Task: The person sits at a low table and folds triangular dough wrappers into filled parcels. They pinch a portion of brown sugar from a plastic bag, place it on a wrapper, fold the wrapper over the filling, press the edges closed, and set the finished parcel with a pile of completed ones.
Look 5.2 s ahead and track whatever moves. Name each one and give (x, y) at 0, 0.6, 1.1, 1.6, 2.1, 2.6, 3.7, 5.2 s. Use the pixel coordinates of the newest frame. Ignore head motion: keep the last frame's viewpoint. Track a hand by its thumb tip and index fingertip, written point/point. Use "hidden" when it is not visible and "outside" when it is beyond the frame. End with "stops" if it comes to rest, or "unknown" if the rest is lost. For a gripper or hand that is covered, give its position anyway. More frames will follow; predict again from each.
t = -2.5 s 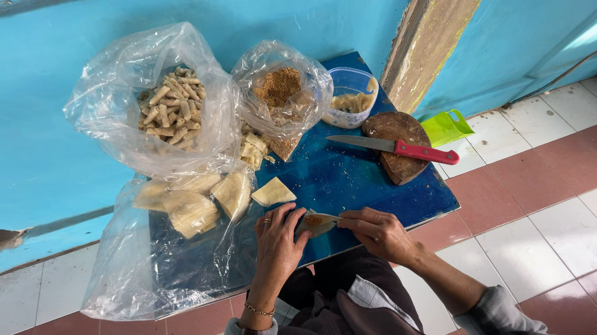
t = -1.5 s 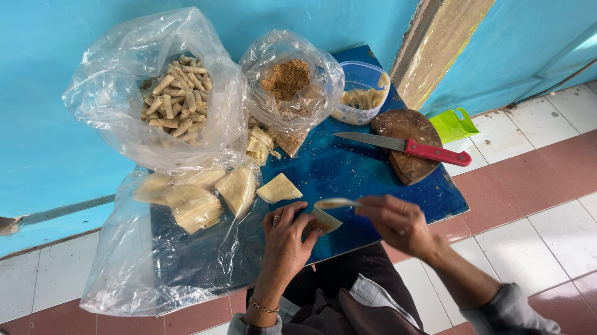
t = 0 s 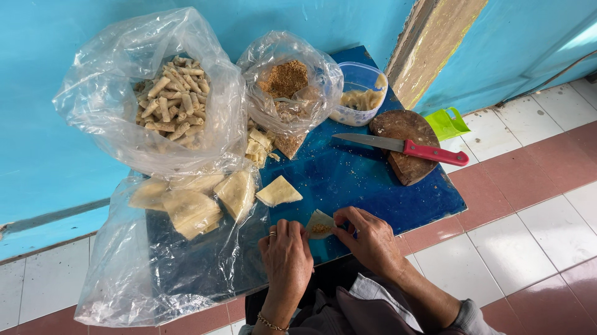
left hand: (306, 233)/(301, 235) (308, 231)/(304, 232) (317, 243)/(317, 233) (313, 226)/(311, 225) (312, 220)/(308, 219) (311, 225)/(310, 223) (311, 222)/(313, 216) (285, 204)/(290, 196)
right hand: (336, 229)/(339, 219) (331, 228)/(332, 216) (327, 243)/(322, 226) (319, 228)/(320, 222) (320, 233)/(320, 223) (319, 226)/(318, 216) (323, 226)/(320, 213) (224, 86)/(221, 79)

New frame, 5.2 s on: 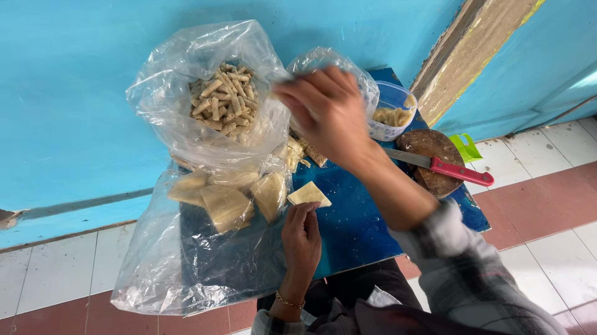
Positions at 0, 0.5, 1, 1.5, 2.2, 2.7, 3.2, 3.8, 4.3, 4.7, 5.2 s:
small stack of triangular dough wrappers: (309, 195) (302, 197) (298, 195) (300, 193) (304, 197) (304, 200) (304, 200) (305, 200) (307, 207) stops
single thin triangular dough wrapper: hidden hidden hidden hidden hidden hidden hidden hidden (352, 190) (348, 211) (344, 241)
left hand: (312, 210)/(318, 202) (287, 210)/(288, 201) (287, 216)/(290, 206) (300, 202)/(294, 191) (306, 201)/(299, 193) (307, 204)/(298, 195) (308, 205)/(302, 194) (303, 204)/(299, 200) (297, 204)/(293, 196) (318, 233)/(320, 221) (329, 258)/(328, 247)
right hand: (281, 92)/(280, 86) (309, 207)/(308, 196) (305, 201)/(308, 196) (307, 205)/(308, 192) (310, 203)/(311, 195) (312, 201)/(312, 197) (309, 199)/(309, 195) (312, 191)/(311, 188) (361, 177)/(354, 177) (337, 235)/(342, 229) (364, 246)/(361, 235)

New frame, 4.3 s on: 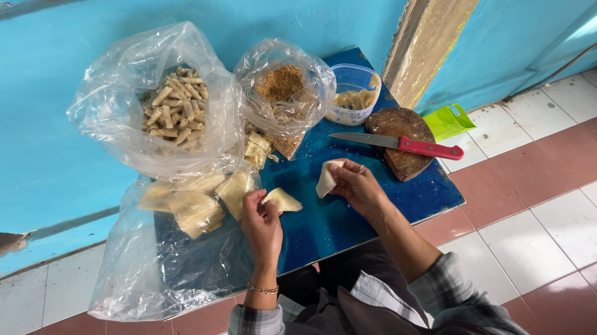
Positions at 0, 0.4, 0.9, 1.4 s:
single thin triangular dough wrapper: (326, 179) (324, 200) (320, 231) (324, 231)
left hand: (272, 199)/(267, 192) (292, 226)/(292, 214) (307, 249)/(306, 238) (314, 245)/(311, 243)
right hand: (334, 164)/(328, 165) (313, 225)/(318, 219) (340, 234)/(336, 224) (342, 125)/(339, 101)

